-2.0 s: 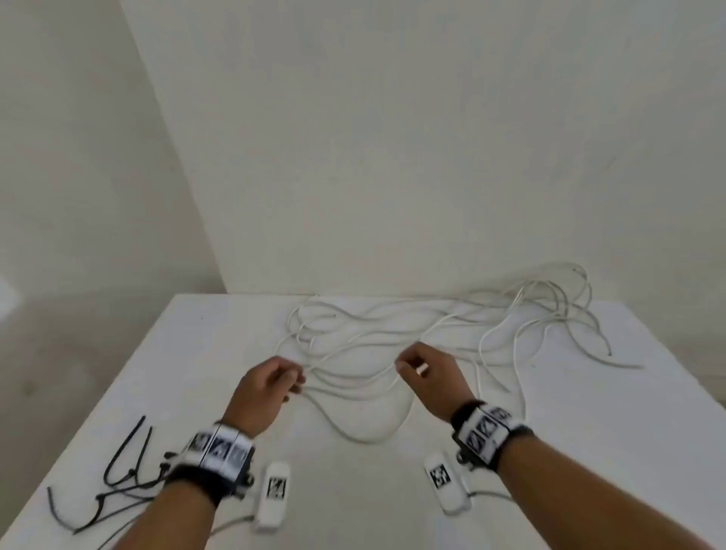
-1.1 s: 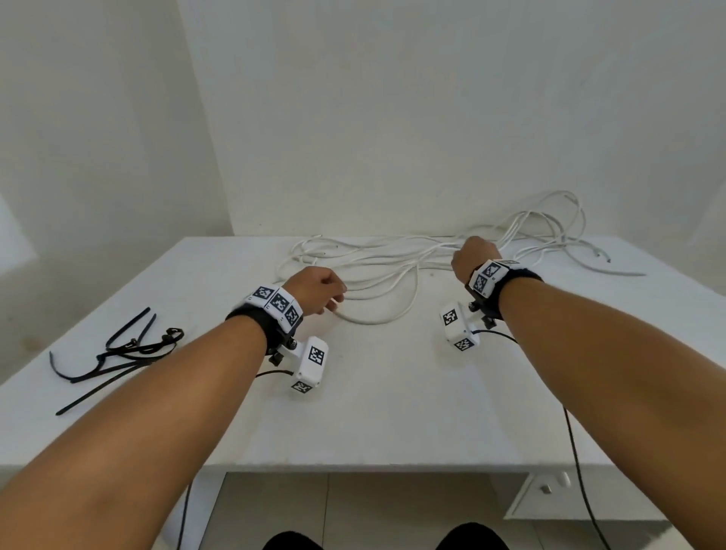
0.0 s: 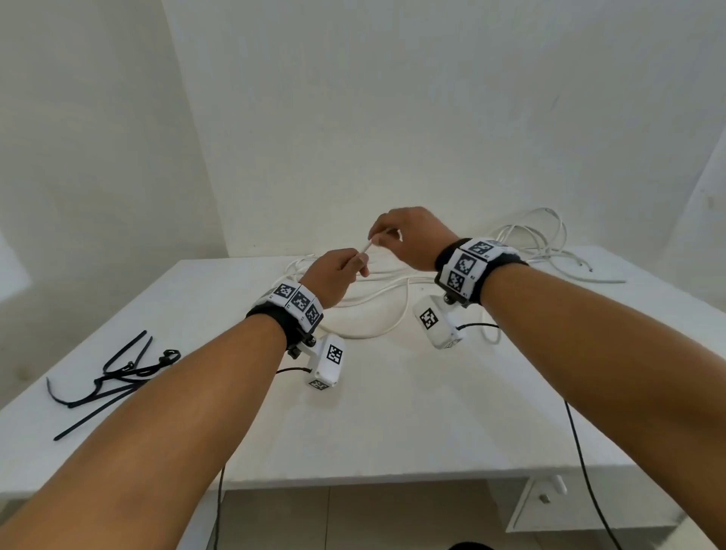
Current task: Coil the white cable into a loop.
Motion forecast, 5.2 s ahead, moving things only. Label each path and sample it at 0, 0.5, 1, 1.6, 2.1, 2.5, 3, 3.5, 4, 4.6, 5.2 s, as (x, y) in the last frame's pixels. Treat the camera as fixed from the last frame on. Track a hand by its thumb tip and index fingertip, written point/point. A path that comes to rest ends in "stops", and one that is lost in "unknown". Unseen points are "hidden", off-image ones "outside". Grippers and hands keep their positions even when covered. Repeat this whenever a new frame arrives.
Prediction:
white cable: (368, 245) (383, 245) (365, 243) (377, 236) (353, 266) (365, 291) (369, 276) (378, 246) (375, 253) (379, 295) (387, 259)
left hand: (363, 253)/(362, 277) (318, 258)/(312, 280) (353, 248)/(354, 270) (370, 239)/(372, 255) (360, 233)/(363, 260) (365, 269)/(355, 287) (368, 259)/(365, 295) (368, 233)/(365, 267) (380, 235)/(383, 254) (372, 290)/(368, 304) (382, 245)/(370, 281)
right hand: (375, 232)/(373, 237) (439, 212)/(432, 215) (378, 233)/(376, 238) (401, 247)/(395, 255) (361, 296)/(362, 311) (368, 300)/(363, 302) (381, 267)/(386, 261) (388, 246)/(383, 262) (368, 290)/(386, 315) (377, 302)/(379, 302) (396, 247)/(396, 261)

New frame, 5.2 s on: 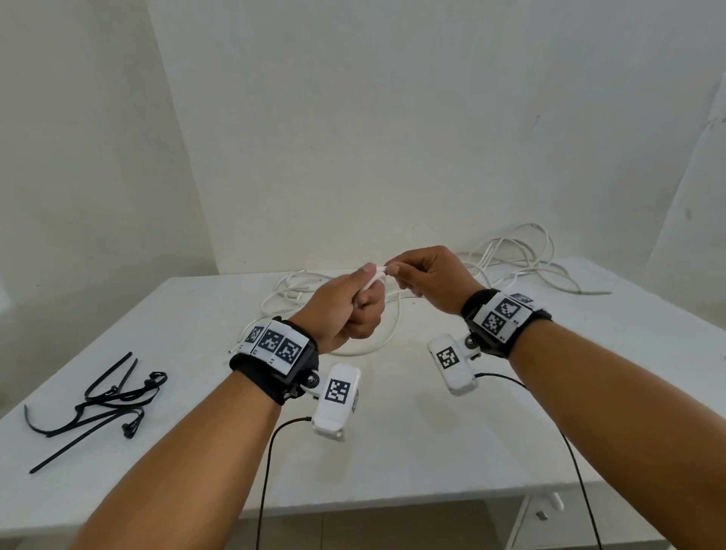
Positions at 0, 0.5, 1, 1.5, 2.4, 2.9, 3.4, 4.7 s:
white cable: (377, 276) (364, 260) (349, 283) (369, 303) (367, 275) (353, 261) (368, 302) (346, 261)
left hand: (371, 263)/(360, 299) (369, 239)/(369, 265) (362, 276)/(354, 298) (366, 289)/(361, 322) (367, 239)/(374, 272) (371, 257)/(366, 281) (374, 289)/(364, 311) (349, 231)/(368, 236)
right hand: (386, 264)/(386, 278) (360, 303)/(366, 326) (359, 329)/(353, 332) (375, 302)/(370, 304) (380, 286)/(375, 310) (358, 328)/(358, 340) (375, 323)/(369, 327) (364, 298)/(358, 316)

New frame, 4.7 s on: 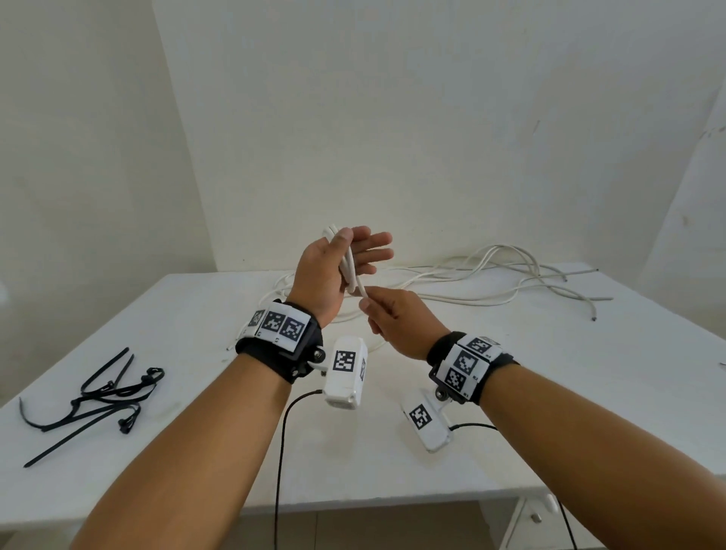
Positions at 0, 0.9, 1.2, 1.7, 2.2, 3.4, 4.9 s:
white cable: (346, 261) (362, 327) (373, 304) (369, 256) (333, 234) (364, 287) (357, 311)
left hand: (350, 230)/(369, 236) (362, 281)/(375, 341) (394, 305)/(357, 331) (363, 232)/(374, 269) (354, 228)/(358, 246) (359, 269)/(340, 293) (359, 295)/(349, 324)
right hand: (363, 298)/(358, 316) (372, 325)/(370, 323) (376, 300)/(385, 292) (384, 265)/(380, 297) (353, 300)/(354, 308) (381, 270)/(379, 283) (372, 300)/(377, 299)

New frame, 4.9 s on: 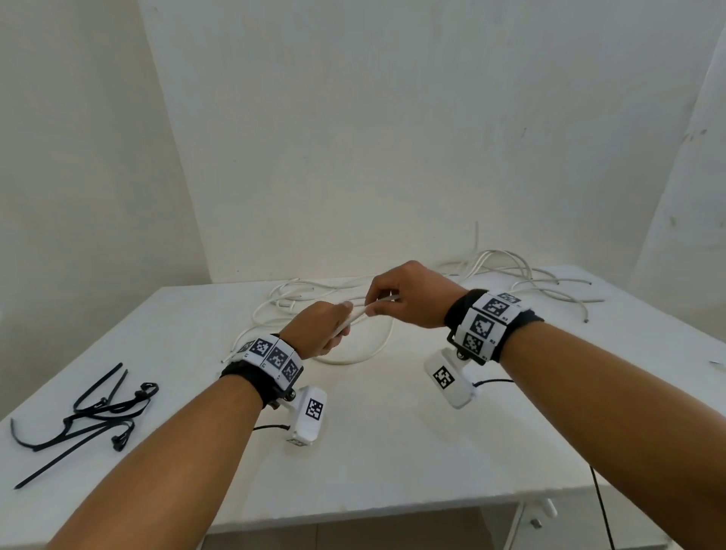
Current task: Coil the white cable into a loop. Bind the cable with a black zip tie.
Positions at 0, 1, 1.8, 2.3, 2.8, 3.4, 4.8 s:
white cable: (349, 320) (342, 284) (342, 264) (376, 315) (371, 311) (336, 306) (84, 375)
left hand: (352, 304)/(342, 333) (335, 246)/(348, 270) (367, 256)/(357, 287) (384, 269)/(387, 347) (385, 268)/(381, 299) (319, 258)/(319, 288) (52, 340)/(68, 360)
right hand: (364, 308)/(369, 308) (367, 299)/(355, 314) (352, 314)/(368, 323) (354, 333)/(355, 314) (358, 290)/(368, 306) (331, 272)/(317, 296) (131, 430)/(152, 412)

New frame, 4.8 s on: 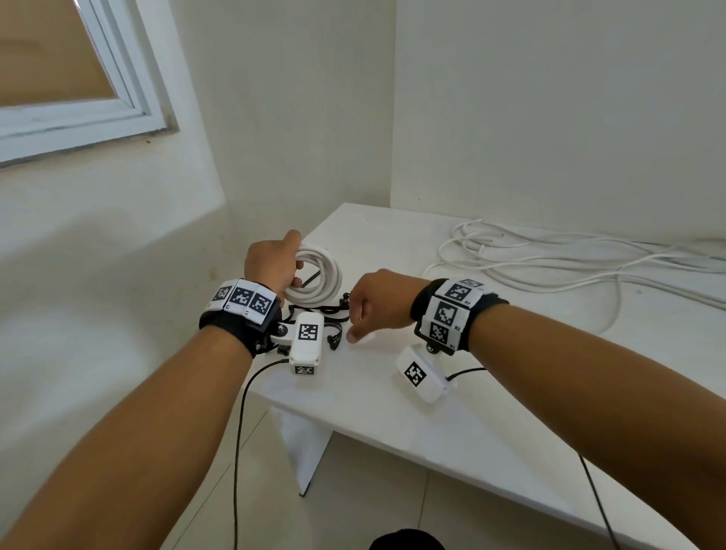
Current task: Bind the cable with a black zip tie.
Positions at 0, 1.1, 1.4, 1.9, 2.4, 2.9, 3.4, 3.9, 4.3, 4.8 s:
white cable: (313, 276) (473, 296) (556, 329) (589, 364) (561, 321) (580, 323) (592, 333) (596, 337) (592, 343) (582, 323)
white zip tie: hidden (507, 245) (572, 268) (606, 319) (571, 316) (596, 296) (617, 282) (625, 288) (618, 297) (612, 287)
left hand: (294, 237)/(304, 258) (465, 245)/(463, 274) (563, 276)/(553, 309) (617, 313)/(580, 340) (563, 271)/(548, 284) (575, 268)/(576, 289) (609, 269)/(591, 293) (617, 278)/(615, 297) (619, 285)/(616, 300) (595, 267)/(588, 279)
right hand: (345, 337)/(360, 325) (545, 245)/(526, 252) (604, 254)/(587, 269) (610, 315)/(623, 335) (584, 339)/(577, 305) (597, 303)/(609, 307) (622, 280)/(642, 289) (629, 275)/(657, 275) (626, 283)/(636, 275) (636, 271)/(652, 266)

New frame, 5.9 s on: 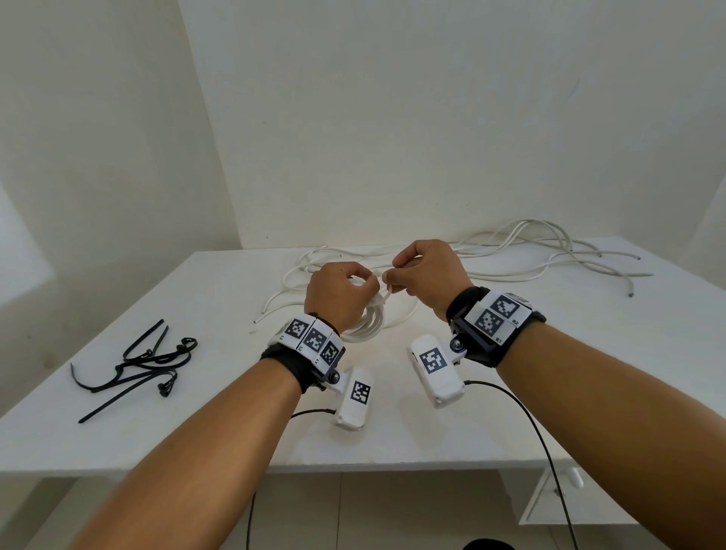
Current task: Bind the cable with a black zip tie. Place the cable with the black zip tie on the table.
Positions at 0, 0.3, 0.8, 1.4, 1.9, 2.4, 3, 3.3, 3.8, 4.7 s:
white cable: (365, 315) (367, 313) (378, 312) (385, 327) (379, 322) (372, 320) (307, 315) (239, 296) (211, 263) (223, 261)
white zip tie: (383, 289) (378, 281) (379, 277) (387, 291) (373, 288) (375, 278) (314, 273) (270, 260) (212, 243) (231, 246)
left hand: (376, 275)/(374, 283) (377, 270)/(376, 277) (377, 268)/(382, 276) (386, 282)/(389, 290) (364, 278)/(374, 294) (377, 296)/(376, 295) (316, 290)/(316, 290) (240, 269)/(240, 269) (216, 273)/(205, 262) (227, 258)/(216, 262)
right hand: (384, 277)/(398, 267) (374, 271)/(386, 276) (382, 251)/(381, 273) (384, 265)/(387, 281) (372, 261)/(373, 285) (367, 257)/(369, 284) (311, 254)/(317, 278) (269, 324)/(294, 327) (243, 336)/(301, 291) (244, 342)/(307, 292)

